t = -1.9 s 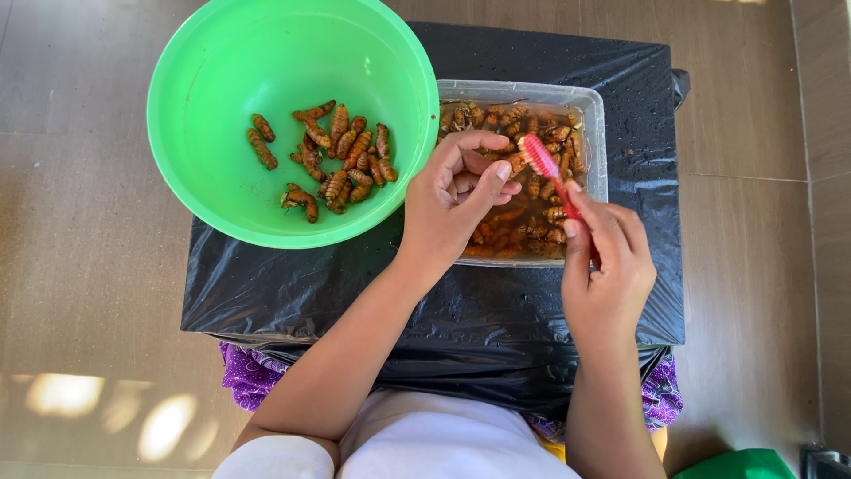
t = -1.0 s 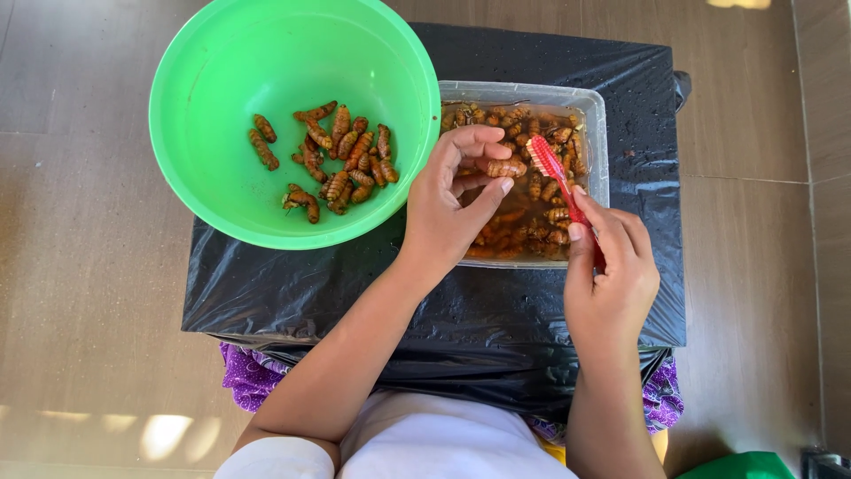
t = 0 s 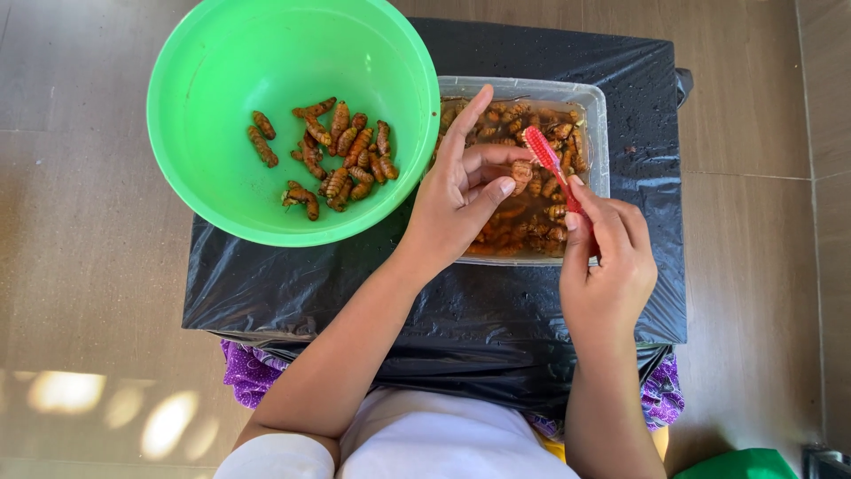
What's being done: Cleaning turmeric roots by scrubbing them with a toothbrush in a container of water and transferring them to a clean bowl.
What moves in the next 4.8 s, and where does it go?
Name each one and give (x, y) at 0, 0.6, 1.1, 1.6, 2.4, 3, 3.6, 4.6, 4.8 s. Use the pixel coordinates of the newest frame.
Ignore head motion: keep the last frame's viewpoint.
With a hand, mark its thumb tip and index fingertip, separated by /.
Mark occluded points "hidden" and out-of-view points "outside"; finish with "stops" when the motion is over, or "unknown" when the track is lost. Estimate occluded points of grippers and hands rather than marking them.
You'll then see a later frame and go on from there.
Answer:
red toothbrush: (557, 173) (550, 187) (547, 184) (557, 174) (529, 207) (556, 179) (545, 194) (560, 170) (543, 187)
plump ridged turmeric root: (520, 174) (510, 168) (507, 170) (504, 169) (493, 159) (506, 168) (508, 168) (510, 162) (502, 164)
left hand: (511, 187)/(484, 93) (503, 187)/(498, 107) (503, 186)/(515, 122) (494, 180)/(515, 118) (480, 168)/(514, 121) (492, 183)/(531, 144) (510, 186)/(524, 134) (487, 168)/(524, 141) (486, 161)/(529, 130)
right hand: (576, 218)/(577, 186) (568, 223)/(570, 193) (565, 211)/(564, 184) (581, 207)/(577, 180) (559, 228)/(551, 200) (581, 207)/(573, 180) (569, 217)/(565, 190) (582, 201)/(579, 175) (565, 212)/(560, 187)

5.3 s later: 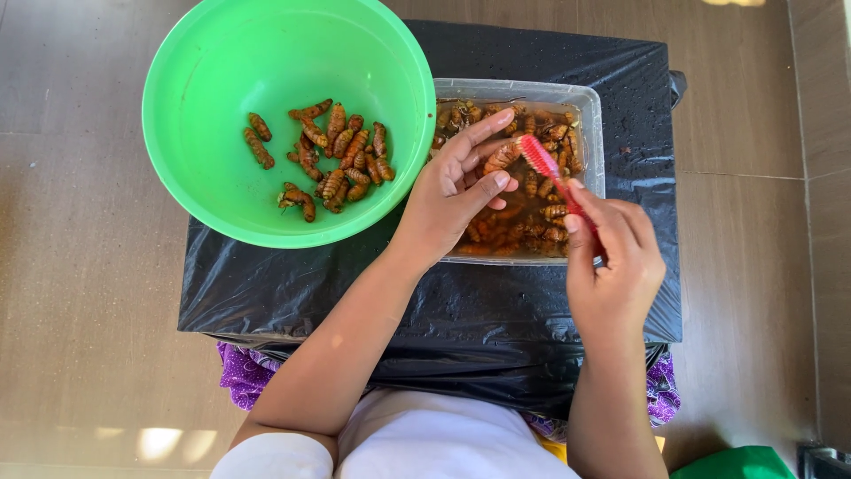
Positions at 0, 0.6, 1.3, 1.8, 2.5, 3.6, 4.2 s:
red toothbrush: (558, 181) (564, 172) (552, 198) (571, 181) (570, 163) (553, 149) (560, 137)
plump ridged turmeric root: (503, 157) (517, 164) (513, 163) (523, 168) hidden (382, 133) hidden
left hand: (505, 174)/(505, 114) (509, 182)/(509, 117) (501, 158)/(513, 143) (501, 160)/(517, 158) (482, 195)/(500, 184) (381, 133)/(381, 126) (430, 146)/(442, 130)
right hand: (577, 213)/(576, 184) (575, 207)/(578, 182) (567, 220)/(565, 199) (582, 211)/(583, 187) (577, 191)/(582, 164) (567, 190)/(569, 157) (577, 189)/(577, 149)

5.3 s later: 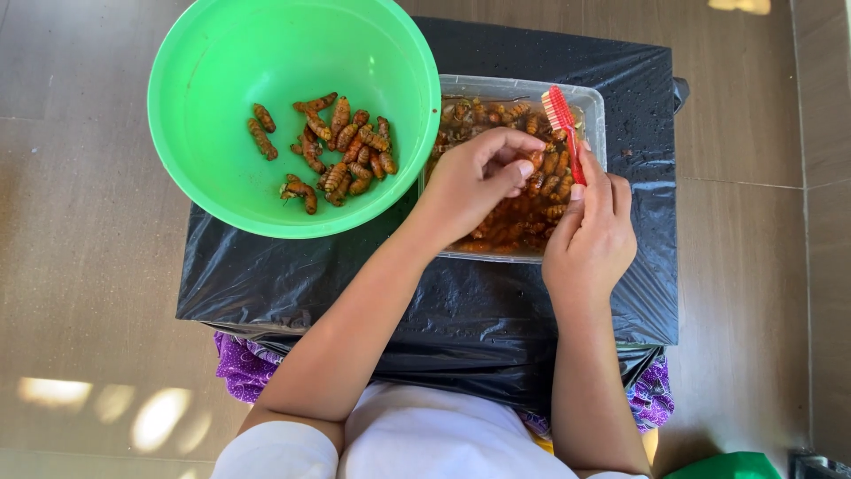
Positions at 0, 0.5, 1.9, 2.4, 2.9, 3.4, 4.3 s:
red toothbrush: (569, 134) (562, 176) (547, 161) (548, 181) stops
left hand: (528, 168)/(537, 148) (511, 151)/(520, 130) (522, 167)/(522, 140) (519, 158)/(512, 115) (516, 162)/(510, 111) (521, 164)/(511, 110) (522, 170)/(509, 105)
right hand: (582, 184)/(584, 145) (583, 219)/(579, 184) (563, 204)/(563, 171) (570, 221)/(566, 190) stops

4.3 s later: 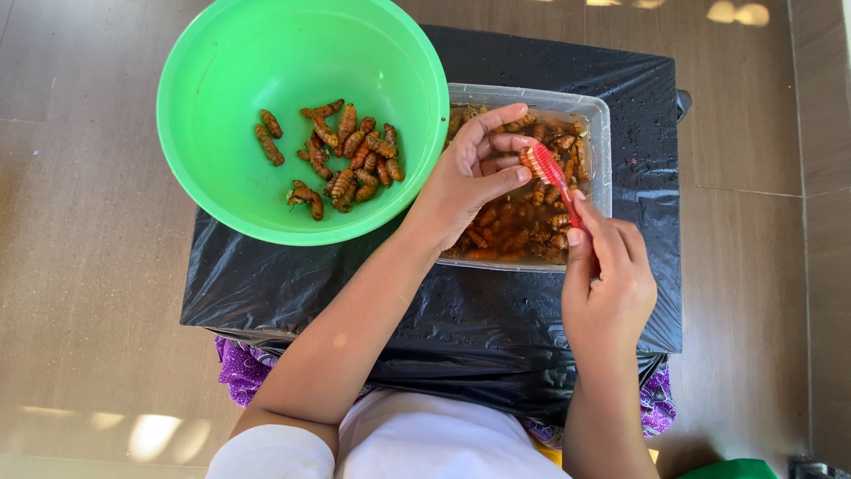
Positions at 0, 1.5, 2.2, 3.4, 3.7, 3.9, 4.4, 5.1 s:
red toothbrush: (560, 185) (563, 172) (553, 191) (560, 171) (559, 172) (560, 178) (554, 170) (578, 185)
left hand: (531, 172)/(518, 108) (531, 175)/(523, 119) (523, 169)/(501, 92) (510, 169)/(525, 107) (516, 171)/(530, 110) (511, 163)/(527, 109) (514, 168)/(540, 125) (502, 164)/(508, 167)
right hand: (578, 225)/(577, 196) (578, 210)/(578, 180) (569, 232)/(571, 199) (577, 216)/(578, 182) (578, 215)/(579, 182) (579, 221)/(581, 188) (572, 204)/(572, 174) (595, 218)/(595, 192)

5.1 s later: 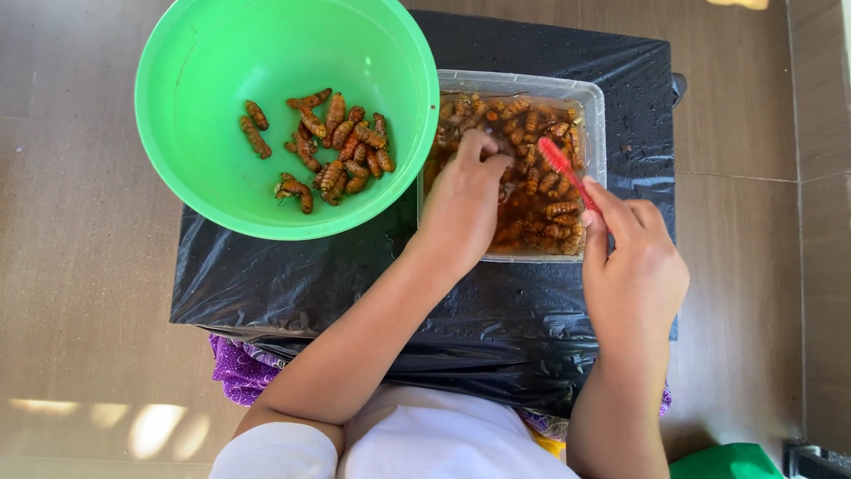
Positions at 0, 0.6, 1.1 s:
left hand: (497, 159)/(502, 162) (510, 185)/(523, 152) (521, 162)/(516, 103)
right hand: (591, 212)/(590, 186) (600, 228)/(596, 195) (585, 217)/(582, 187)

